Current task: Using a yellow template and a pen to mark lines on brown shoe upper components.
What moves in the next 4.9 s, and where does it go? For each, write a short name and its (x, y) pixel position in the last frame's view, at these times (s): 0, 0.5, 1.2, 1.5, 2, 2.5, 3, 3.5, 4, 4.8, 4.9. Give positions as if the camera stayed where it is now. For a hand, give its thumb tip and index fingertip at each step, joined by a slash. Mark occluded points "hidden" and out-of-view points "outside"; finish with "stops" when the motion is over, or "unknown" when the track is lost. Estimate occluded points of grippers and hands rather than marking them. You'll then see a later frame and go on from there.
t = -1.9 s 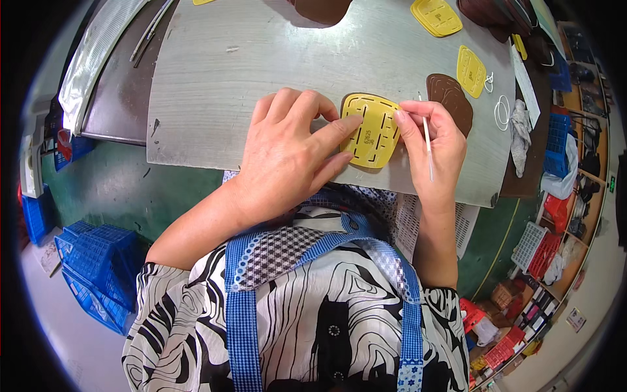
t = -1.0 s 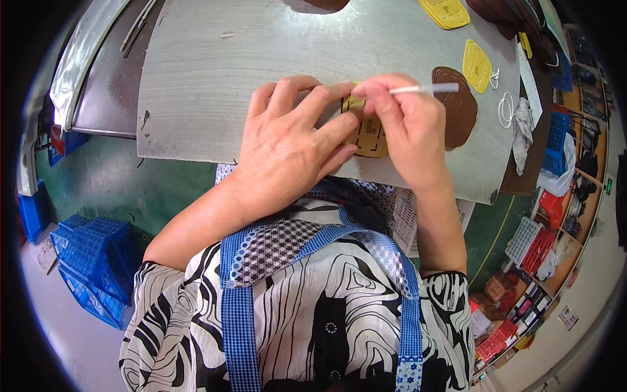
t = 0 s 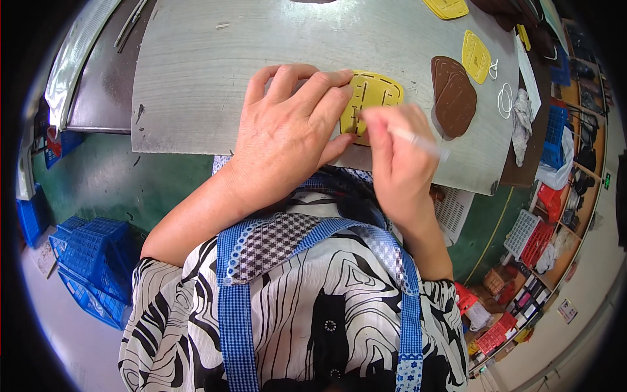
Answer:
yellow slotted template: (371, 108) (372, 108) (369, 109) (369, 108) (367, 108) (387, 110) (399, 125) (366, 117) stops
thin white marking pen: (409, 136) (421, 112) (433, 134) (421, 166) (423, 160) (435, 133) (461, 143) (425, 129) (431, 102) (434, 121) (413, 107)
brown shoe upper piece: (371, 108) (372, 109) (370, 109) (370, 109) (370, 109) (388, 117) (462, 105) stops
brown shoe upper piece: hidden hidden hidden hidden hidden outside (354, 104) (362, 117) stops
left hand: (340, 135)/(348, 90) (342, 136)/(350, 90) (340, 132)/(373, 105) (339, 133)/(373, 104) (336, 132)/(370, 103) (346, 113)/(371, 59) (337, 182)/(356, 134) (336, 147)/(351, 107) (335, 146)/(346, 116) (334, 143)/(340, 100) (336, 143)/(342, 96)
right hand: (369, 113)/(371, 116) (383, 95)/(378, 98) (398, 112)/(395, 114) (391, 150)/(385, 148) (391, 136)/(389, 138) (399, 112)/(418, 106) (433, 112)/(436, 101) (394, 99)/(402, 91) (392, 86)/(380, 92) (393, 100)/(384, 105) (371, 89)/(368, 93)

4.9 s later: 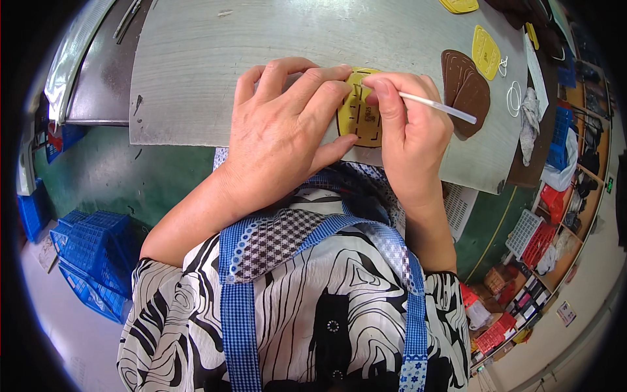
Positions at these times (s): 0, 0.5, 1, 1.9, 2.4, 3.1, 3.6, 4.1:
yellow slotted template: (366, 108) (368, 105) (368, 106) (365, 103) (364, 101) (470, 115) (368, 112) (367, 110)
thin white marking pen: (419, 100) (425, 137) (415, 169) (444, 121) (437, 164) (503, 167) (430, 130) (425, 125)
brown shoe upper piece: (365, 109) (366, 106) (368, 107) (365, 103) (364, 101) (430, 102) (472, 107) (472, 107)
brown shoe upper piece: hidden hidden hidden hidden hidden (355, 63) (366, 111) (366, 110)
right hand: (377, 80)/(373, 84) (373, 122)/(371, 128) (373, 149)/(370, 152) (407, 98)/(400, 96) (392, 145)/(387, 140) (499, 127)/(498, 123) (396, 97)/(404, 91) (395, 98)/(413, 83)

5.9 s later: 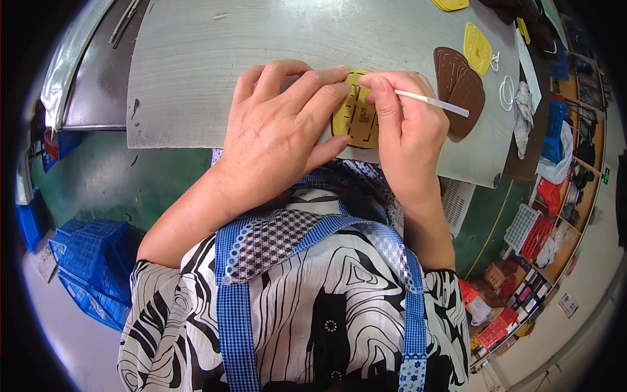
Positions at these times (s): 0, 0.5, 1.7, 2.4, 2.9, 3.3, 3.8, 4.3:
yellow slotted template: (362, 109) (365, 106) hidden (362, 105) (448, 97) (394, 120) (362, 111) (361, 110)
thin white marking pen: (415, 97) (395, 159) (408, 174) (419, 171) (481, 137) (458, 132) (424, 116) (460, 95)
brown shoe upper piece: (362, 110) (361, 106) hidden (364, 107) (443, 100) (464, 105) stops
brown shoe upper piece: hidden hidden hidden hidden outside (354, 97) (359, 111) (360, 109)
right hand: (380, 83)/(376, 88) (355, 130)/(357, 128) (377, 146)/(375, 145) (386, 148)/(379, 145) (467, 99)/(470, 98) (427, 103)/(429, 94) (388, 87)/(394, 82) (425, 72)/(411, 66)

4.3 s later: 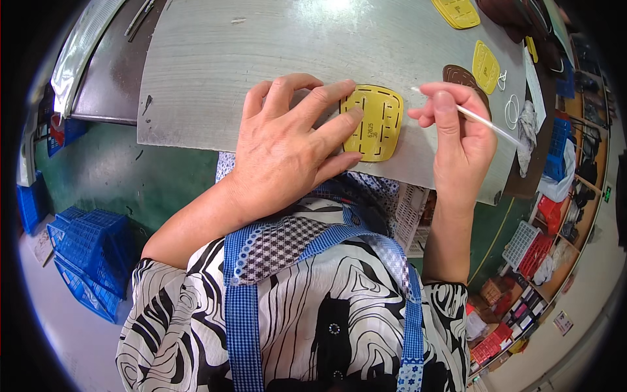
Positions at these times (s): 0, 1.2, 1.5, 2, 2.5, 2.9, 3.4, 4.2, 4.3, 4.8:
yellow slotted template: (371, 122) (371, 122) (372, 121) (372, 121) (371, 119) (370, 120) (373, 123) (377, 129) (395, 121) (413, 136)
thin white marking pen: (468, 114) (448, 156) (419, 115) (406, 167) (420, 157) (443, 124) (452, 162) (426, 135) (447, 140) (469, 151)
brown shoe upper piece: (371, 122) (372, 122) (373, 122) (372, 122) (371, 120) (372, 122) (376, 126) (381, 132) (395, 125) (440, 124)
brown shoe upper piece: hidden hidden hidden hidden hidden hidden hidden hidden outside (365, 105)
left hand: (344, 155)/(354, 117) (346, 153)/(348, 119) (343, 149)/(346, 105) (340, 148)/(341, 105) (345, 148)/(342, 103) (344, 150)/(365, 113) unknown
right hand: (436, 89)/(423, 83) (430, 132)/(414, 134) (378, 99)/(379, 99) (369, 144)/(370, 144) (379, 138)/(378, 139) (419, 105)/(406, 111) (414, 140)/(405, 141) (402, 113)/(414, 102) (419, 119)/(432, 111) (447, 122)/(451, 112)

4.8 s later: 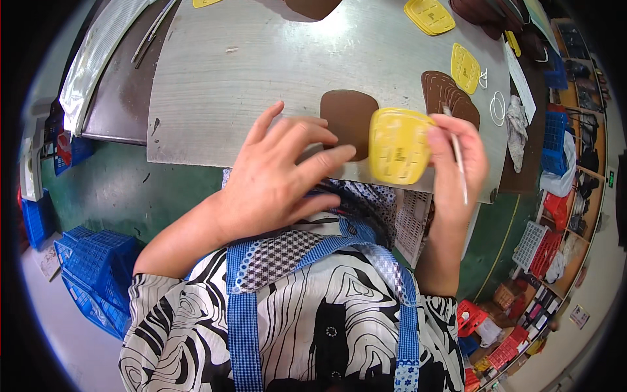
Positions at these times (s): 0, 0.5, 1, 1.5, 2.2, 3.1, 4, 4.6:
yellow slotted template: (401, 146) (355, 129) stops
thin white marking pen: (457, 154) (412, 134) (435, 107) (423, 115) (398, 117) (405, 178) (427, 125) (416, 138)
brown shoe upper piece: (423, 132) (464, 131) stops
left hand: (332, 196)/(347, 152) (328, 159)/(339, 124) (328, 159)/(337, 130) (328, 157)/(343, 132) (332, 154)/(336, 114) (330, 156)/(332, 112) (329, 152)/(349, 119) (326, 150)/(345, 118)
right hand: (431, 129)/(435, 119) (380, 111)/(387, 103) (409, 92)/(403, 83) (393, 102)/(387, 106) (357, 104)/(358, 106) (366, 165)/(363, 167) (395, 109)/(387, 113) (385, 121)/(380, 122)

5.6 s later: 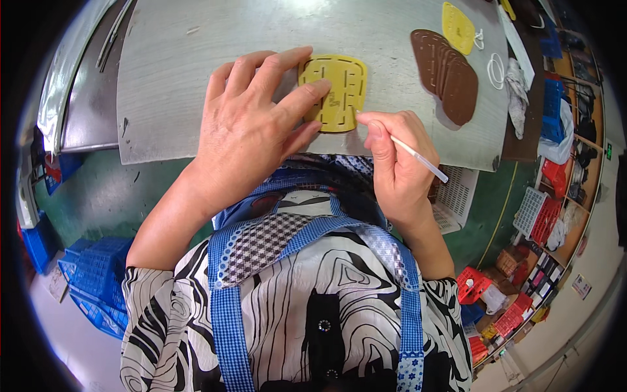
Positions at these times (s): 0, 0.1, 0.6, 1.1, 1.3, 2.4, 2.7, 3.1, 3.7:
yellow slotted template: (333, 93) (327, 91) (418, 82) (326, 97) (389, 86) (478, 77) (433, 57) (359, 103) (348, 101)
thin white marking pen: (405, 147) (410, 131) (461, 112) (365, 107) (424, 107) (502, 109) (477, 82) (423, 105) (405, 106)
brown shoe upper piece: (333, 94) (335, 89) (331, 110) (331, 110) (393, 101) hidden hidden hidden hidden
brown shoe upper piece: hidden hidden outside outside outside outside (323, 50) (337, 81) (344, 93)
left hand: (301, 122)/(321, 82) (290, 115)/(316, 65) (289, 61)/(292, 18) (286, 97)/(305, 69) (325, 92)/(338, 61) (293, 28)/outside (308, 138)/(330, 81) (312, 129)/(327, 110) (324, 135)/(332, 94)
right hand: (368, 126)/(363, 119) (365, 118)/(357, 110) (426, 86)/(440, 80) (331, 100)/(352, 81) (404, 84)/(423, 76) (498, 82)/(493, 78) (460, 58)/(455, 55) (384, 87)/(395, 79) (372, 87)/(385, 82)

